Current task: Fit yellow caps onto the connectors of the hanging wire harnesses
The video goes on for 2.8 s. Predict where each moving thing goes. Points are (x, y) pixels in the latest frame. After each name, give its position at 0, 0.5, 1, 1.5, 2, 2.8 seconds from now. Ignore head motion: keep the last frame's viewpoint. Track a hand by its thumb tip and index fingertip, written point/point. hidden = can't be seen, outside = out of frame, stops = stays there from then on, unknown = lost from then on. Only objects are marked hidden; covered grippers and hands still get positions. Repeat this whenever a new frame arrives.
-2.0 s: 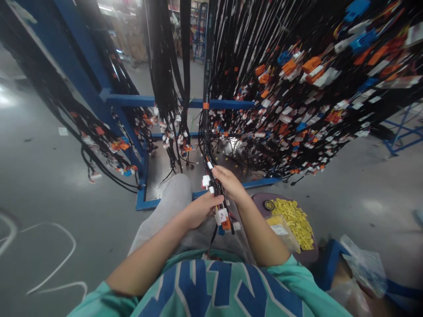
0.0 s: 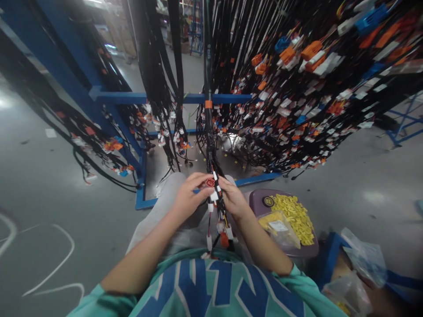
black wire harness with connectors: (215, 185) (208, 184) (210, 178) (218, 179) (219, 177) (216, 187)
left hand: (215, 189)/(215, 179) (208, 179)/(215, 184) (210, 172)/(212, 175) (216, 174)/(216, 178) (217, 173)/(217, 176) (221, 191)/(224, 187)
right hand: (217, 180)/(212, 177) (200, 200)/(204, 177) (298, 235)/(294, 237) (279, 232)/(278, 230) (282, 232)/(279, 232) (266, 227)/(262, 224)

